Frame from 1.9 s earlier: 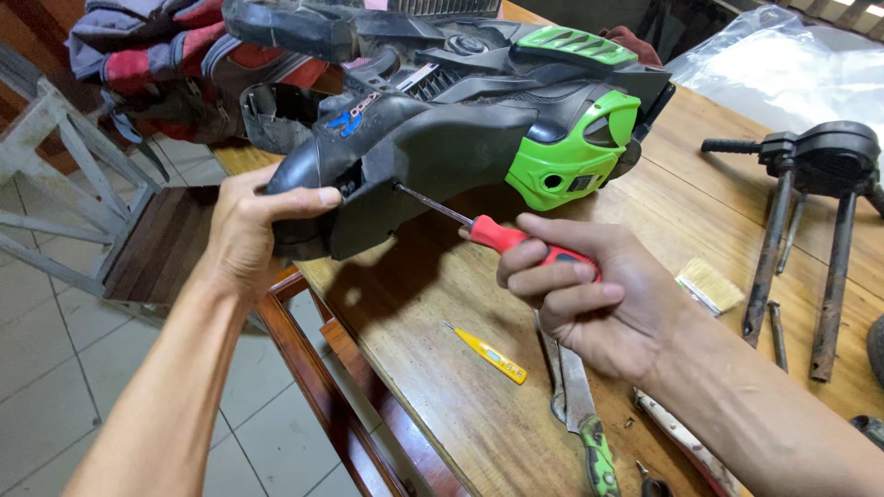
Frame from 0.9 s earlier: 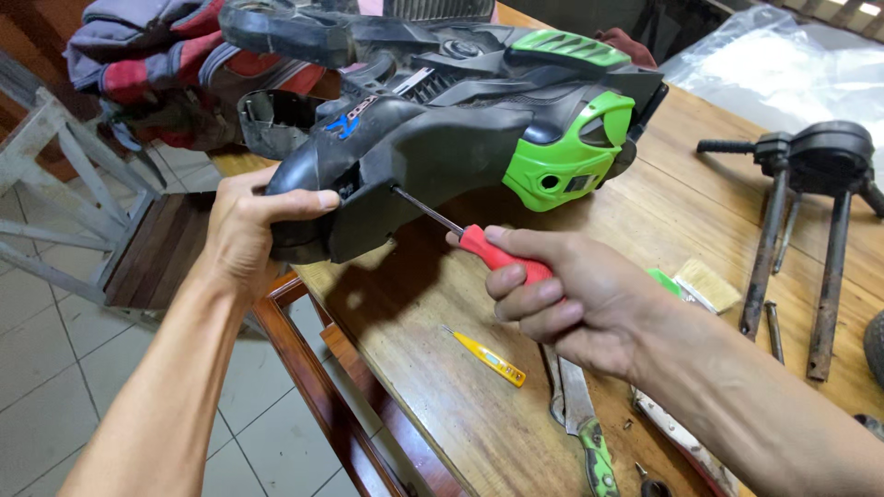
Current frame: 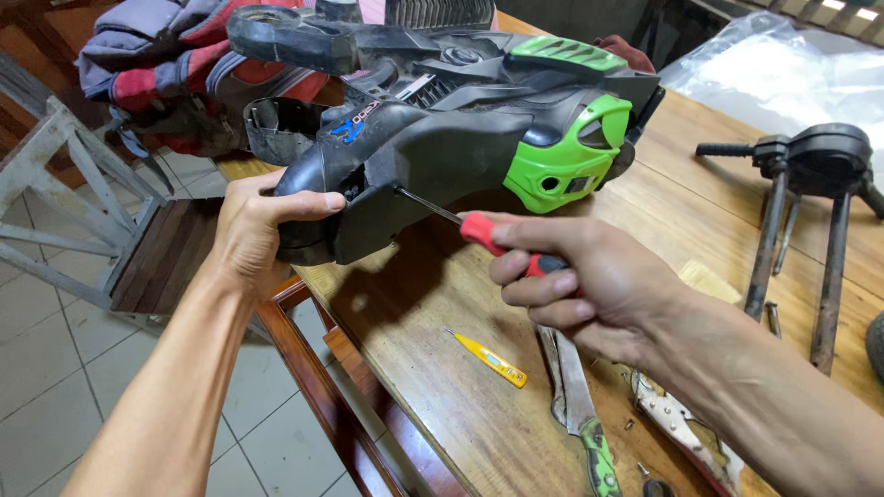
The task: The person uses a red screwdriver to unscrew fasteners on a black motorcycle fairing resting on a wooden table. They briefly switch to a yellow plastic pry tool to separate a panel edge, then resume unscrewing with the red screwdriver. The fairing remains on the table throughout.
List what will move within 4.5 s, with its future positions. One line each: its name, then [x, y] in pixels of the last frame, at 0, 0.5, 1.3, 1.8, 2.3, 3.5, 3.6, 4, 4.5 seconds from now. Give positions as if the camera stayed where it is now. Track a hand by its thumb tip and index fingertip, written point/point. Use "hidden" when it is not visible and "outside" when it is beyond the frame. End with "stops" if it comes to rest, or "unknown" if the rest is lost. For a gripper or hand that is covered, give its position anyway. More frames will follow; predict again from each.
red-handled screwdriver: [495, 237] [504, 256] [486, 253] [502, 255] [506, 256] [506, 243] [497, 242] [520, 244] [503, 234]
right hand: [500, 226]/[487, 230] [509, 202]/[470, 188] [491, 263]/[489, 225] [500, 220]/[459, 236] [526, 206]/[489, 214] [516, 238]/[491, 237] [519, 249]/[516, 222] [565, 202]/[518, 223] [500, 248]/[496, 214]

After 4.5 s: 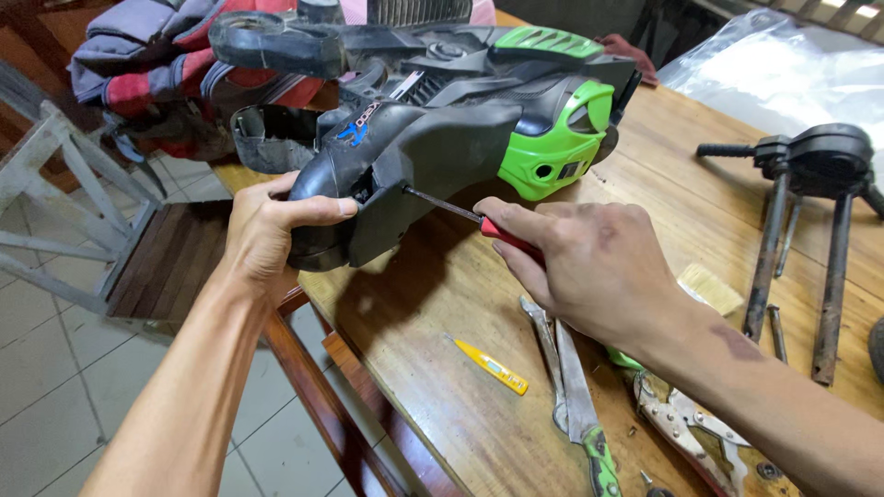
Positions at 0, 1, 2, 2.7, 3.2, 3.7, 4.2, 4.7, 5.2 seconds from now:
red-handled screwdriver: [504, 236] [533, 217] [526, 228] [535, 207] [512, 201] [527, 212] [519, 216] [519, 241] [517, 207]
black and green motorcycle fairing: [442, 117] [449, 118] [451, 113] [448, 104] stops
left hand: [346, 209]/[350, 183] [357, 202]/[360, 177] [355, 195]/[355, 174] [357, 184]/[359, 165] [355, 184]/[354, 166] [357, 179]/[359, 167] [356, 187]/[358, 172] [361, 172]/[363, 161] [356, 184]/[356, 169]
right hand: [501, 250]/[497, 215] [545, 156]/[501, 166] [539, 167]/[499, 210] [571, 154]/[519, 168] [513, 223]/[500, 192] [534, 174]/[509, 205] [513, 219]/[515, 202] [531, 186]/[503, 230] [500, 212]/[505, 186]

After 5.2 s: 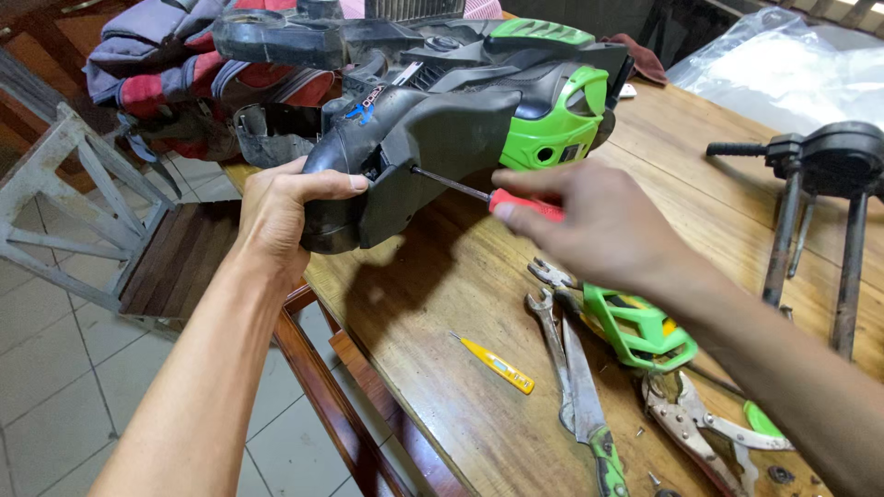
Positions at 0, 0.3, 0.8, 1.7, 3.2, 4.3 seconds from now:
red-handled screwdriver: [517, 207] [529, 209] [516, 216] [520, 238] [401, 358] [494, 323]
left hand: [354, 184]/[355, 169] [355, 190]/[357, 168] [352, 190]/[354, 169] [360, 191]/[361, 169] [373, 207]/[372, 181] [357, 180]/[360, 174]
right hand: [500, 212]/[506, 185] [554, 160]/[522, 201] [505, 241]/[511, 196] [578, 120]/[531, 136] [452, 331]/[448, 295] [483, 339]/[489, 299]

